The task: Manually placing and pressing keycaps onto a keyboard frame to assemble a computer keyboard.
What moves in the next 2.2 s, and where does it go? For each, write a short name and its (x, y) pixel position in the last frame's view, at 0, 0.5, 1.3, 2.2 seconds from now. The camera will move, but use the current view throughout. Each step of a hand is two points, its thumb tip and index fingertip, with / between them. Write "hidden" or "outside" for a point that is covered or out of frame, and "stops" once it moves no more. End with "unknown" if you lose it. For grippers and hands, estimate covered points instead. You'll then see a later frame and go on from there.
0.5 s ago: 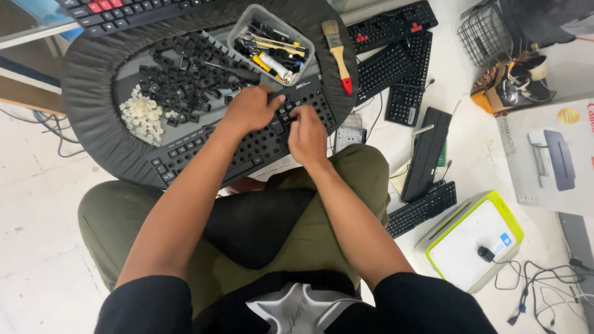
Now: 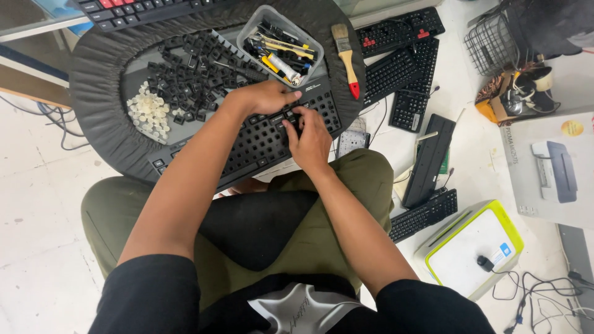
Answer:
black keyboard frame: (251, 139) (250, 141) (252, 146) (255, 151)
small black keycap: (293, 118) (294, 119) (297, 117) (307, 103)
left hand: (305, 94)/(286, 99) (306, 101)/(288, 109) (298, 96)/(284, 104) (283, 98)/(288, 91)
right hand: (285, 122)/(297, 111) (283, 123)/(293, 112) (288, 117)/(294, 115) (310, 98)/(310, 99)

